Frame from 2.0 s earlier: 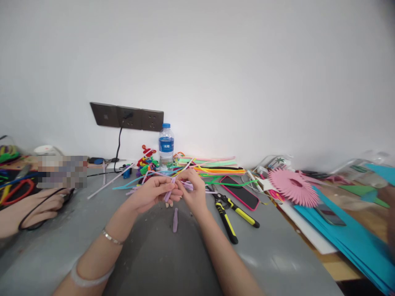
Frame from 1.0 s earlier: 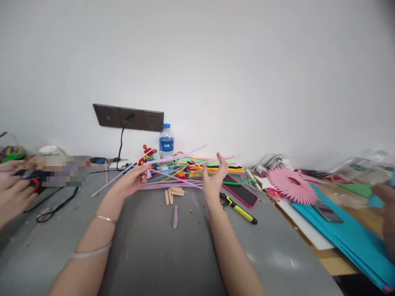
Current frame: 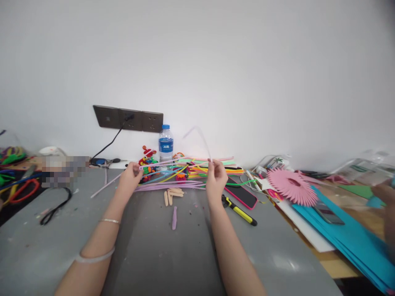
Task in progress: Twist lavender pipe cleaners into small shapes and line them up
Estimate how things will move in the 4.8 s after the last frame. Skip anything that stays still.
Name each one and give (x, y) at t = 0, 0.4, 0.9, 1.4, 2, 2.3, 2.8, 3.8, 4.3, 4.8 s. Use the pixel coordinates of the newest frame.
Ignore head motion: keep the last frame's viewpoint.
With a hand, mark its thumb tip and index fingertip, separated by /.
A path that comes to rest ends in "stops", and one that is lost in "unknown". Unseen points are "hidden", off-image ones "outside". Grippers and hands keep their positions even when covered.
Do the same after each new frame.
lavender pipe cleaner bundle with twisted end: (170, 164) (170, 164) (170, 165) (168, 167) (168, 166) (165, 167) (169, 167) (156, 152) (137, 130) (148, 133)
lavender pipe cleaner: hidden hidden hidden hidden hidden hidden hidden hidden (174, 184) (234, 152)
left hand: (143, 172)/(140, 169) (144, 169)/(137, 167) (146, 172)/(146, 162) (144, 172)/(146, 170) (144, 170)/(145, 167) (142, 170)/(144, 166) (149, 166)/(148, 161) (133, 157)/(134, 159) (126, 156)/(129, 156) (129, 155)/(130, 158)
right hand: (211, 163)/(208, 163) (206, 162)/(203, 162) (196, 164)/(192, 169) (189, 167)/(184, 177) (181, 174)/(187, 185) (191, 171)/(189, 171) (206, 165)/(202, 164) (183, 173)/(180, 173) (186, 179)/(180, 179) (214, 163)/(213, 165)

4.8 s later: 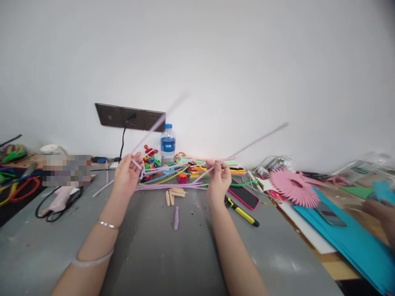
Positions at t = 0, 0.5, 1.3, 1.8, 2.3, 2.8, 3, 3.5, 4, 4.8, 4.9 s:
lavender pipe cleaner bundle with twisted end: (150, 132) (167, 172) (174, 187) (175, 186) (176, 186) (177, 185) (176, 182) (175, 181) (176, 180) (162, 164) (161, 165)
lavender pipe cleaner: (238, 153) (211, 151) (196, 155) (201, 155) (203, 164) (209, 174) (214, 177) (214, 180) (216, 182) hidden hidden
left hand: (131, 154)/(132, 157) (169, 171)/(167, 175) (180, 181)/(177, 182) (181, 183)/(176, 182) (181, 183)/(175, 181) (180, 184)/(173, 181) (178, 183)/(171, 179) (176, 182)/(170, 179) (178, 182)/(170, 180) (155, 167)/(150, 167) (153, 167)/(147, 166)
right hand: (217, 163)/(216, 165) (201, 164)/(199, 161) (183, 172)/(181, 160) (185, 172)/(181, 159) (184, 175)/(185, 172) (184, 176)/(188, 178) (183, 177)/(185, 180) (181, 178)/(181, 180) (184, 175)/(184, 176) (192, 168)/(193, 167) (190, 171)/(189, 171)

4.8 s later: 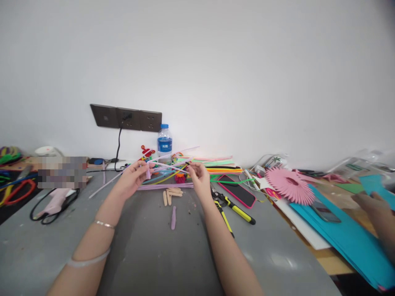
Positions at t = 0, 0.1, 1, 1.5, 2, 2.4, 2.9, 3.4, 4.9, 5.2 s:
lavender pipe cleaner bundle with twisted end: (158, 164) (158, 165) (157, 169) (158, 169) (161, 168) (160, 168) (156, 169) (158, 170) (172, 191) (172, 191)
lavender pipe cleaner: hidden hidden (171, 186) (170, 186) (179, 166) (180, 166) (190, 167) (187, 164) (202, 160) (203, 160)
left hand: (151, 167)/(146, 167) (149, 167)/(143, 166) (156, 190)/(159, 189) (159, 189)/(162, 190) (156, 173)/(156, 178) (153, 167)/(153, 176) (147, 170)/(145, 170) (150, 167)/(147, 172) (175, 195)/(176, 200) (175, 195)/(177, 199)
right hand: (189, 168)/(189, 166) (186, 171)/(185, 171) (176, 188)/(173, 186) (177, 186)/(175, 187) (190, 169)/(187, 169) (186, 170)/(183, 166) (192, 166)/(183, 173) (190, 167)/(188, 170) (178, 178)/(179, 176) (178, 180)/(179, 176)

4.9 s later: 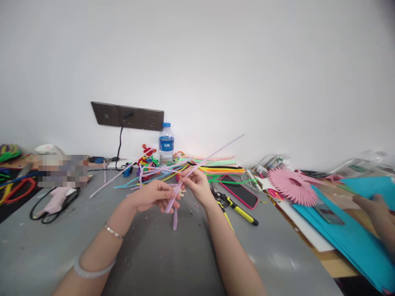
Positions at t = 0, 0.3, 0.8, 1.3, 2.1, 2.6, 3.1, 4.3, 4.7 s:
lavender pipe cleaner bundle with twisted end: (175, 192) (175, 192) (175, 192) (174, 191) (172, 183) (170, 185) (176, 185) (169, 169) (163, 166)
lavender pipe cleaner: (205, 160) (207, 160) (201, 162) (198, 164) hidden hidden hidden hidden hidden
left hand: (177, 196)/(179, 201) (177, 195)/(180, 199) (178, 197)/(178, 200) (178, 199)/(177, 200) (175, 197)/(173, 199) (173, 199)/(173, 202) (177, 203)/(177, 203) (168, 173)/(169, 177) (155, 162)/(159, 164)
right hand: (181, 178)/(181, 176) (180, 180)/(182, 176) (180, 179)/(181, 177) (182, 177)/(181, 176) (179, 178)/(180, 180) (180, 178)/(180, 181) (188, 171)/(187, 173) (186, 168)/(176, 170) (176, 183)/(172, 184)

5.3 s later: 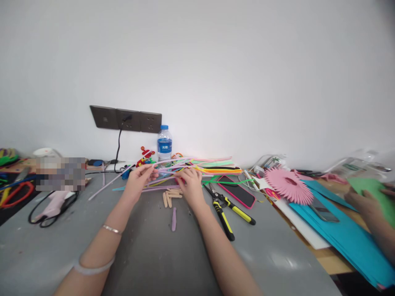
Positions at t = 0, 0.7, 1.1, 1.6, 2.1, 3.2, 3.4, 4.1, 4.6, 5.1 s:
lavender pipe cleaner bundle with twisted end: (162, 167) (169, 180) (172, 184) stops
lavender pipe cleaner: (174, 177) (187, 171) (186, 171) (183, 175) hidden hidden hidden hidden hidden hidden
left hand: (155, 167)/(156, 166) (168, 188)/(167, 192) (172, 194)/(176, 197) (171, 191)/(172, 194) (169, 189)/(173, 191) (171, 192)/(173, 197) (171, 192)/(173, 198) (169, 194)/(175, 191) (171, 192)/(175, 191) (173, 194)/(177, 193)
right hand: (178, 177)/(175, 178) (192, 171)/(184, 170) (191, 171)/(183, 170) (186, 177)/(179, 174) (175, 180)/(172, 183) (172, 182)/(171, 184) (172, 182)/(171, 184) (174, 180)/(173, 182) (173, 180)/(170, 183) (174, 180)/(172, 173)

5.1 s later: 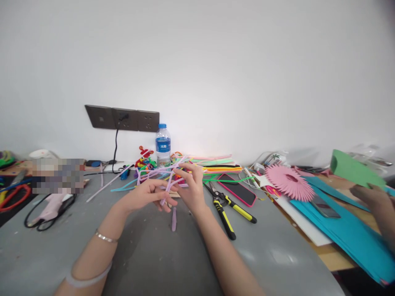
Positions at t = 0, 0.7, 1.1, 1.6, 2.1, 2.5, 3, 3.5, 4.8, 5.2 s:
lavender pipe cleaner bundle with twisted end: (169, 183) (166, 181) (165, 180) (155, 163) (158, 170) (158, 171) (158, 168) (159, 172) (174, 189) (174, 188)
lavender pipe cleaner: hidden hidden hidden (164, 188) (164, 188) (164, 188) (168, 187) (182, 188) (189, 187) (189, 185)
left hand: (172, 194)/(177, 193) (169, 188)/(174, 183) (168, 187)/(172, 185) (135, 169)/(137, 169) (152, 175)/(153, 173) (151, 181)/(154, 177) (150, 178)/(152, 175) (156, 186)/(158, 184) (174, 208)/(176, 213) (173, 207)/(176, 211)
right hand: (173, 179)/(171, 173) (174, 181)/(166, 181) (175, 179)/(166, 176) (194, 168)/(191, 162) (171, 186)/(164, 188) (175, 187)/(167, 188) (177, 183)/(173, 183) (190, 173)/(197, 184) (194, 173)/(201, 183) (196, 172)/(202, 183)

